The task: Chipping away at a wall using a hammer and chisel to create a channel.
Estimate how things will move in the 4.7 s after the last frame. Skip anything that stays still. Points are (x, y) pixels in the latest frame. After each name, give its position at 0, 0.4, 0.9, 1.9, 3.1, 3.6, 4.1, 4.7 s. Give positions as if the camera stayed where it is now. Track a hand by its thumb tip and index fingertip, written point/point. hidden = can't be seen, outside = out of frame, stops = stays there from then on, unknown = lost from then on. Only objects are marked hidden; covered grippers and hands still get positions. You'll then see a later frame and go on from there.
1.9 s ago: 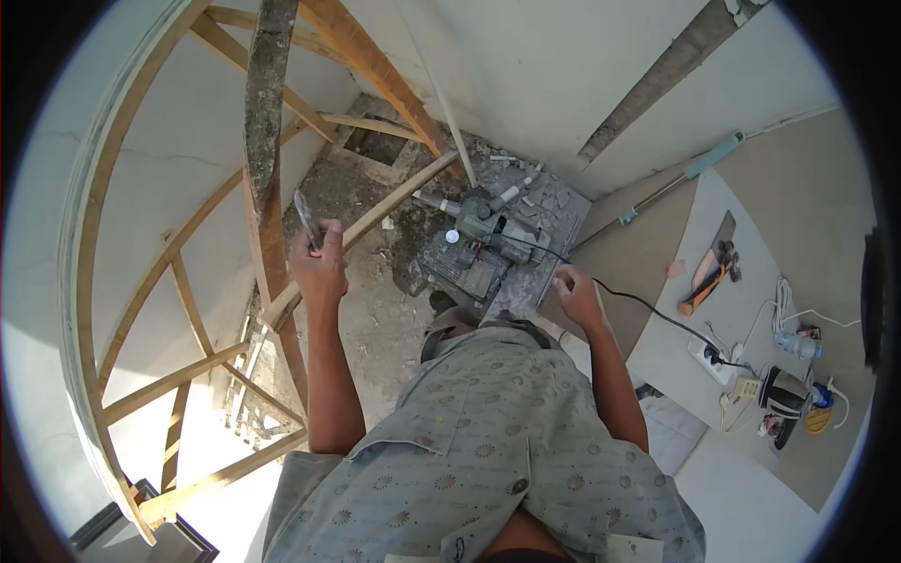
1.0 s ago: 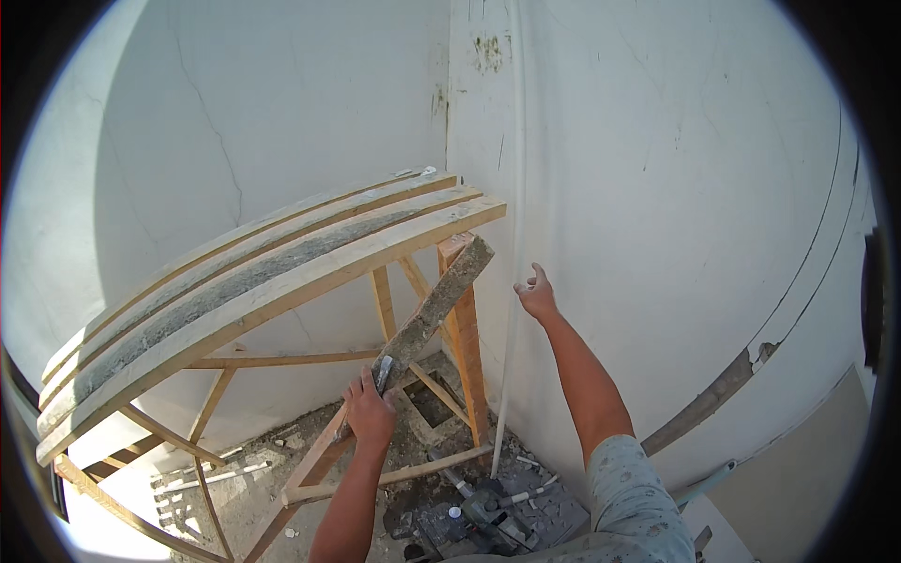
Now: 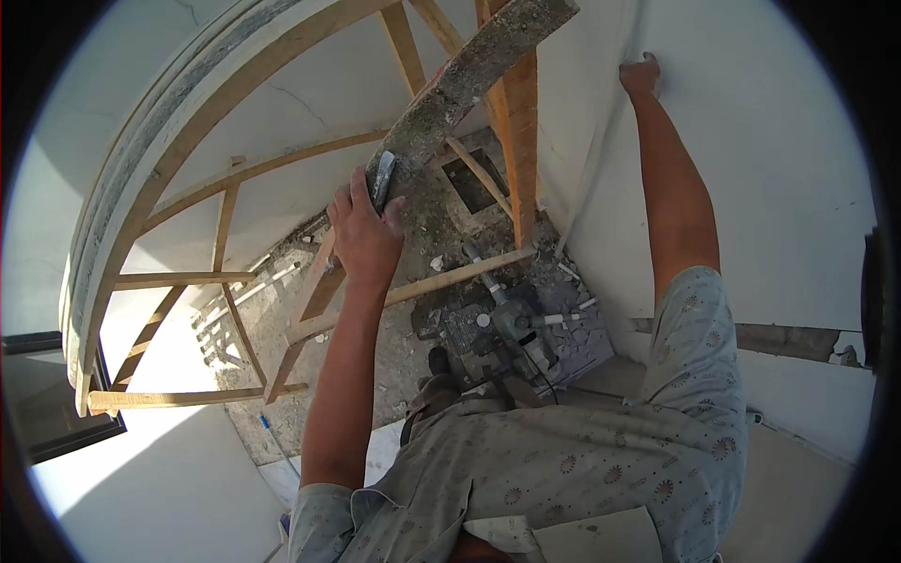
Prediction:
chisel with orange handle: (379, 187) (377, 177) (393, 204) (174, 228) (60, 286) (45, 345) (55, 366) (167, 380)
wooden scaffold trestle: (282, 162) (294, 201) (267, 247) (252, 185) (246, 162) (215, 211) (241, 271) (387, 419)
long white PVC pipe: (624, 70) (581, 187) stops
left hand: (397, 207)/(364, 172) (397, 195)/(360, 164) (410, 229)/(377, 190) (134, 215)/(150, 183) (47, 309)/(40, 279) (47, 367)/(26, 345) (46, 381)/(37, 367) (98, 396)/(92, 348)
right hand: (627, 61)/(642, 58) (497, 93)/(508, 57) (523, 124)/(542, 96) (515, 154)/(548, 154) (163, 347)/(187, 316) (169, 489)/(184, 447) (229, 537)/(241, 492) (516, 496)/(527, 451)

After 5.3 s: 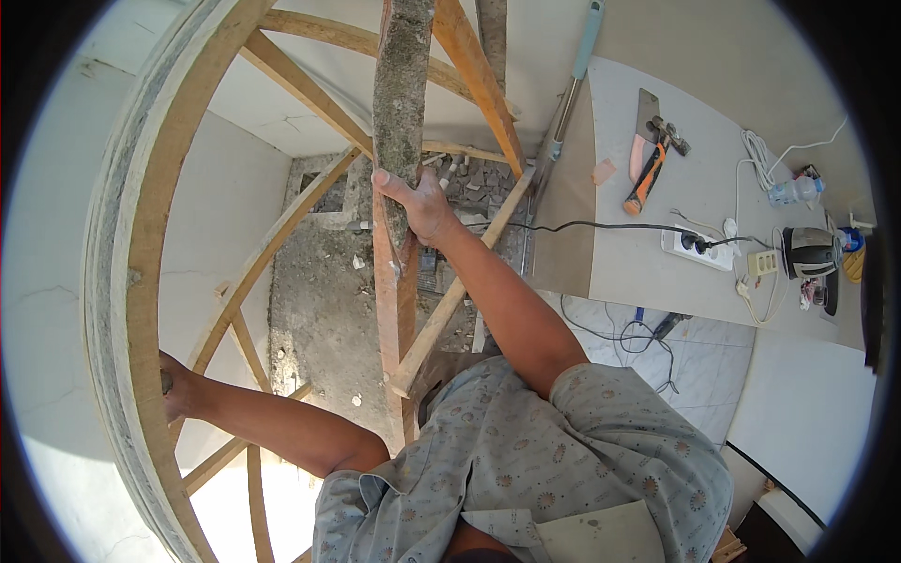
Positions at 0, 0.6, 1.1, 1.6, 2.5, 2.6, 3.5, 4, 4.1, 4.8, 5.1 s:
chisel with orange handle: (165, 381) (155, 420) (180, 392) (268, 495) outside outside outside (409, 523) (404, 478) (406, 299) (404, 290)
wooden scaffold trestle: (268, 253) (271, 256) (267, 258) (251, 208) (305, 373) (307, 357) (339, 368) (306, 328) (273, 252) stops
left hand: (114, 415)/(105, 378) (117, 429)/(105, 395) (122, 410)/(119, 383) (162, 358)/(129, 376) outside (328, 562)/(324, 557) outside (376, 515)/(377, 514) (384, 456)/(378, 455) (435, 300)/(404, 285) (436, 296)/(409, 284)
right hand: (378, 172)/(379, 172) (372, 177)/(374, 165) (381, 155)/(383, 159) (388, 162)/(392, 155) (414, 117)/(409, 150) (425, 110)/(414, 146) (434, 121)/(416, 163) (523, 118)/(523, 128) (538, 126)/(540, 132) (528, 276)/(529, 271) (541, 347)/(539, 339)

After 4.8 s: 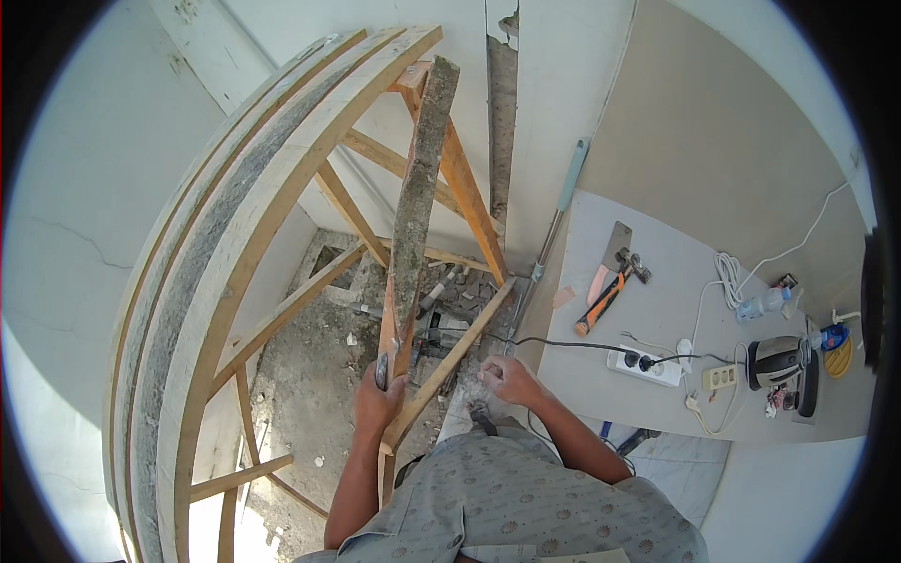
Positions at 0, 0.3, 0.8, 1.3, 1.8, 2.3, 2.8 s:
chisel with orange handle: (381, 373) (381, 368) (381, 363) (378, 363) (379, 365) (395, 387) (587, 366)
left hand: (403, 379)/(383, 362) (405, 376)/(386, 363) (405, 372)/(386, 360) (401, 370)/(381, 358) (402, 372)/(377, 359) (407, 383)/(397, 375) (474, 469)/(466, 451)
right hand: (483, 376)/(485, 372) (489, 439)/(489, 433) (507, 505)/(508, 506) (588, 323)/(594, 310) (594, 295)/(590, 286) (474, 430)/(477, 391) (573, 387)/(576, 385)

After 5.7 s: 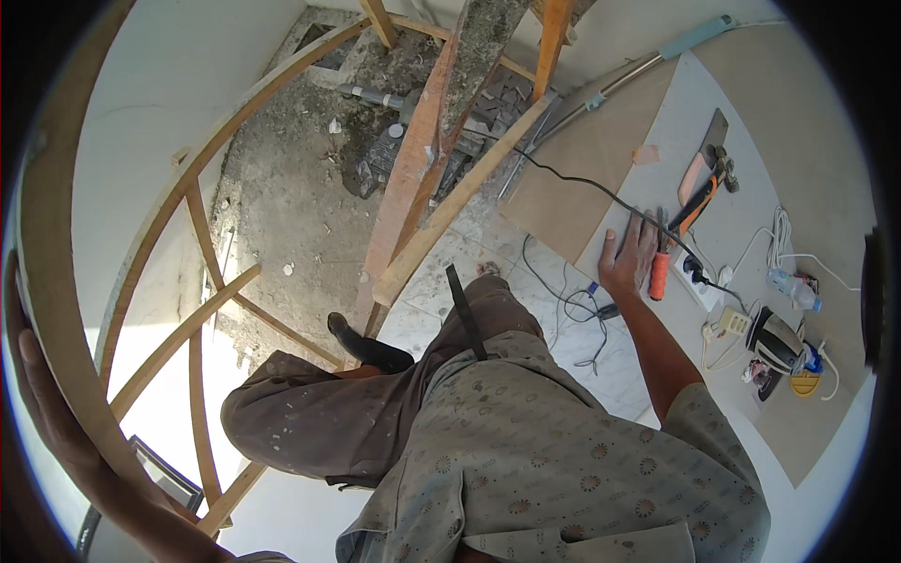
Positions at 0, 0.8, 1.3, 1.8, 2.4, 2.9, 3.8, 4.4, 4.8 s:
chisel with orange handle: (660, 263) (660, 263) (660, 263) (660, 263) (660, 263) (660, 283) (658, 323) hidden hidden
hammer with orange and black handle: (698, 198) (698, 198) (698, 198) (698, 198) (730, 178) (793, 166) hidden hidden (703, 191)
right hand: (613, 234)/(639, 211) (604, 224)/(637, 207) (559, 208)/(571, 205) (680, 206)/(701, 211) (659, 201)/(674, 203) (663, 233)/(663, 242) (678, 334)/(678, 341) unknown

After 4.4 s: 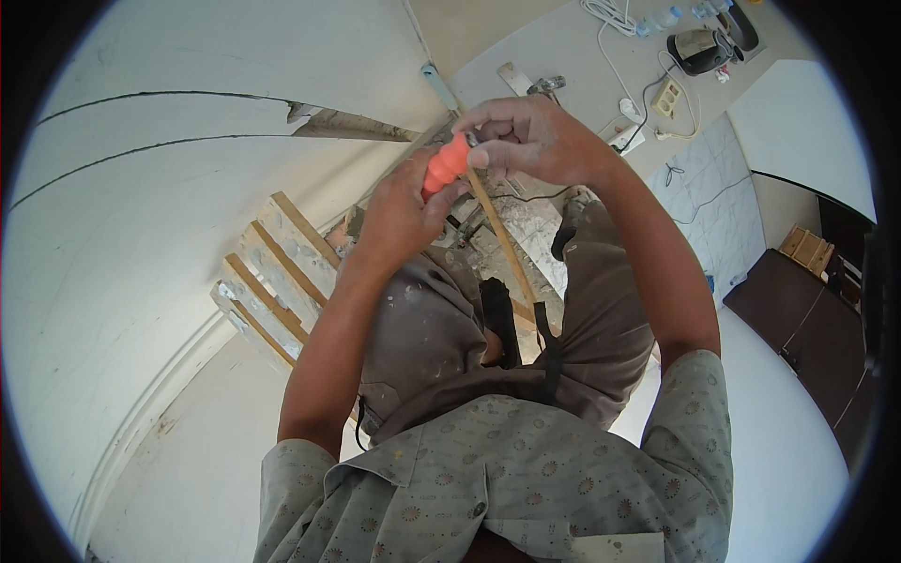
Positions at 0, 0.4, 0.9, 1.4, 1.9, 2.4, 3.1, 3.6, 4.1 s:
chisel with orange handle: (449, 160) (311, 216) (310, 227) (318, 203) (144, 249) hidden (26, 289) (41, 277) (43, 271)
hammer with orange and black handle: (549, 96) (559, 113) (562, 114) (603, 78) (566, 243) (612, 480) outside (227, 429) (227, 481)
left hand: (453, 193)/(433, 162) (310, 223)/(305, 203) (318, 226)/(304, 213) (318, 213)/(311, 200) (153, 241)/(153, 226) unknown
right hand: (495, 150)/(486, 140) (557, 135)/(569, 123) (564, 132)/(575, 126) (578, 86)/(584, 95) (522, 272)/(535, 270) (514, 533)/(530, 437) outside (235, 419)/(235, 414) (226, 450)/(230, 465)

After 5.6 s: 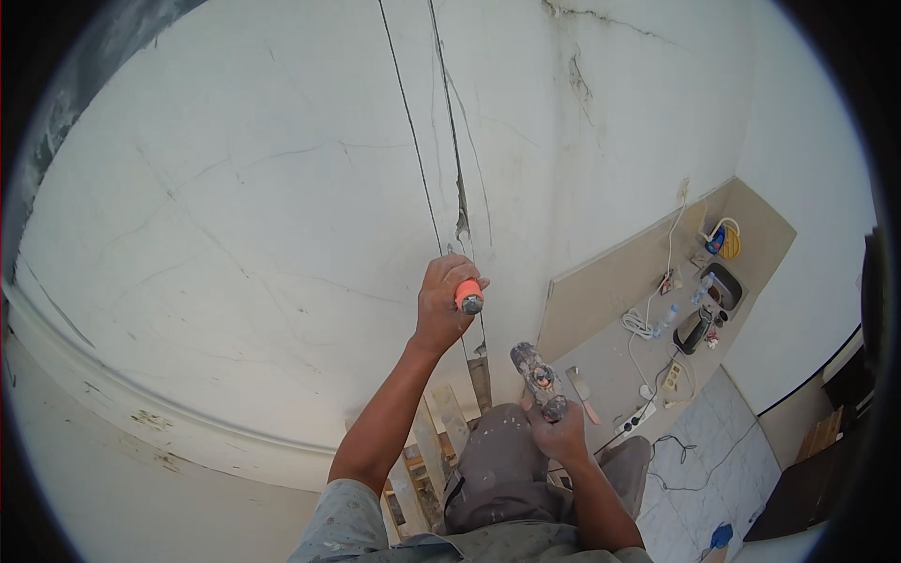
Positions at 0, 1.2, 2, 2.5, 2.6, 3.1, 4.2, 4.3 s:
chisel with orange handle: (466, 291) (467, 295) (458, 296) (454, 293) (453, 290) (450, 286) (509, 288) (514, 278)
hammer with orange and black handle: (541, 387) (515, 464) (501, 465) (478, 416) (466, 361) (463, 384) (601, 383) (618, 376)
left hand: (483, 284)/(475, 273) (482, 290)/(476, 282) (476, 291)/(471, 283) (471, 286)/(466, 281) (471, 287)/(466, 282) (471, 284)/(463, 280) (508, 288)/(512, 279) (508, 277)/(515, 268)
right hand: (529, 411)/(537, 409) (500, 444)/(509, 425) (494, 433)/(502, 410) (474, 426)/(492, 405) (472, 405)/(495, 389) (468, 414)/(485, 391) (593, 390)/(584, 393) (616, 382)/(605, 382)

